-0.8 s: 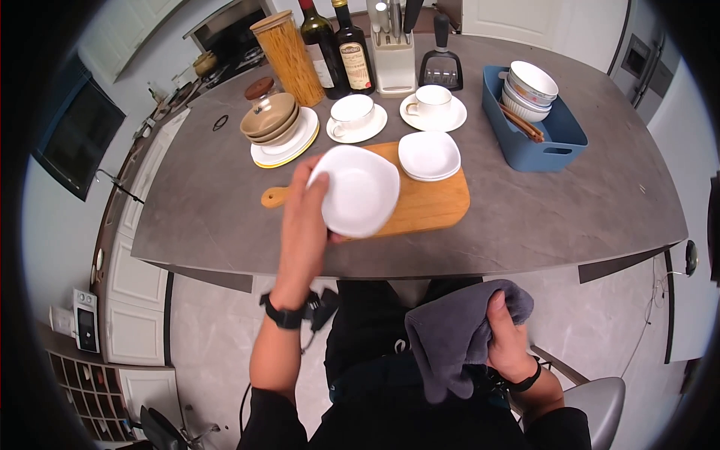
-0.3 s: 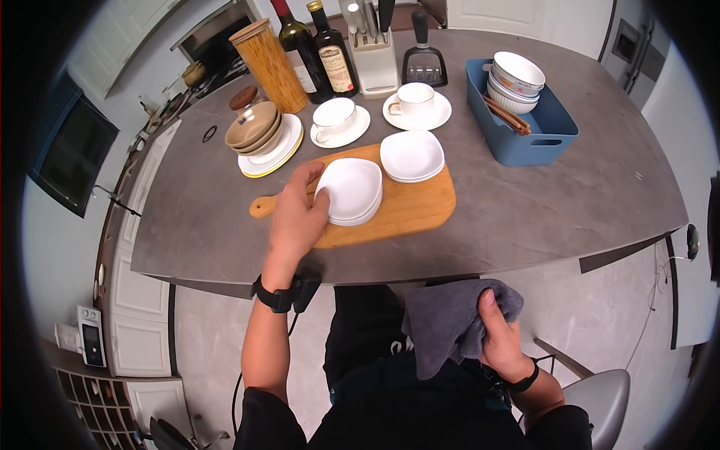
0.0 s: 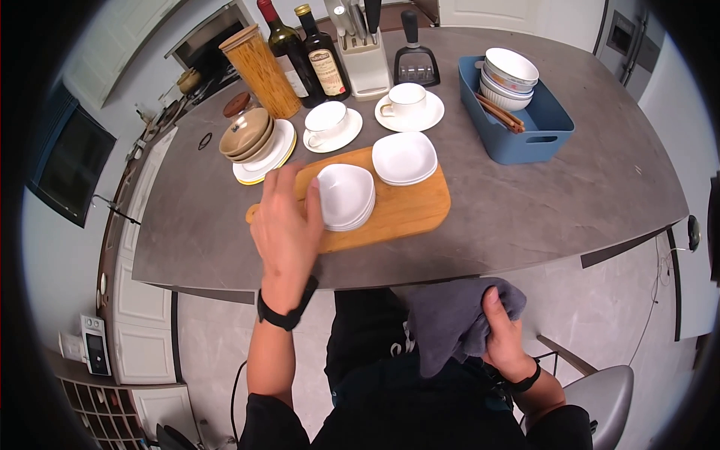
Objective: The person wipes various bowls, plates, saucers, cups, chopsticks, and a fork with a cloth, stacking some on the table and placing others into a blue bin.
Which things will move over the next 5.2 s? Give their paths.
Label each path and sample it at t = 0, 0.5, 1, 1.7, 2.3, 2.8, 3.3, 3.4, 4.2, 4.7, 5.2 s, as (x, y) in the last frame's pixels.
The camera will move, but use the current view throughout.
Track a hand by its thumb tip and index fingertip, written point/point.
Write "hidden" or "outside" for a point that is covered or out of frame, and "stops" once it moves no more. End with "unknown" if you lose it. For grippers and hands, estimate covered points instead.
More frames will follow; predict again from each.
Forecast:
gray-purple cloth: (459, 318) (487, 287) (463, 255) (446, 304) (407, 261) (447, 347) (453, 318) (458, 314) (511, 260) (499, 230) (449, 302)
small white square dish: (404, 156) (401, 152) (446, 261) (436, 229) (390, 296) (317, 193) (342, 191) (341, 192) stops
small white square dish: (406, 181) (406, 181) (406, 181) (406, 181) (406, 181) (406, 181) (406, 181) (406, 181) (430, 173) (461, 245) (443, 252)
left hand: (311, 183)/(301, 170) (403, 180)/(406, 169) (444, 281)/(445, 261) (427, 289)/(437, 268) (365, 261)/(405, 244) (287, 179)/(300, 179) (312, 191)/(316, 175) (313, 190)/(318, 176) (426, 201)/(425, 196) (444, 284)/(447, 270) (418, 303)/(396, 274)
right hand: (493, 289)/(462, 283) (537, 262)/(498, 250) (450, 249)/(449, 205) (454, 243)/(439, 235) (419, 312)/(408, 256) (464, 312)/(439, 316) (476, 298)/(458, 299) (478, 295)/(461, 296) (556, 258)/(527, 236) (499, 212)/(463, 193) (462, 252)/(452, 236)

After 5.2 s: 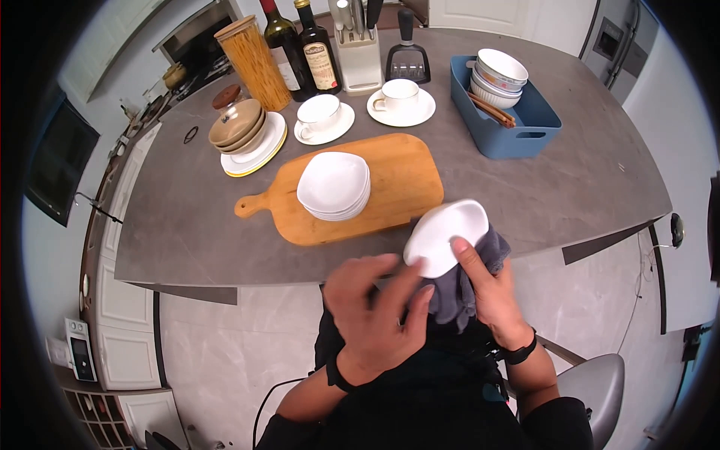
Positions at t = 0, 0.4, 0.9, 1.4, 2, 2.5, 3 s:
gray-purple cloth: (461, 281) (474, 254) (430, 346) (480, 207) (482, 179) stops
small white square dish: (447, 236) (405, 273) (350, 242) (327, 174) (336, 176) (398, 165) (539, 74)
stack of small white square dishes: (336, 215) (336, 215) (336, 215) (336, 215) (339, 215) (400, 217) (541, 107)
left hand: (422, 289)/(403, 259) (379, 267)/(403, 264) (308, 229)/(331, 216) (306, 168)/(313, 161) (309, 176)/(316, 178) (362, 187)/(361, 154) (327, 220)/(324, 193)
right hand: (463, 238)/(450, 224) (455, 267)/(462, 229) (451, 318)/(431, 311) (490, 167)/(494, 156) (372, 161)/(385, 167) (412, 154)/(398, 154) (548, 69)/(542, 75)

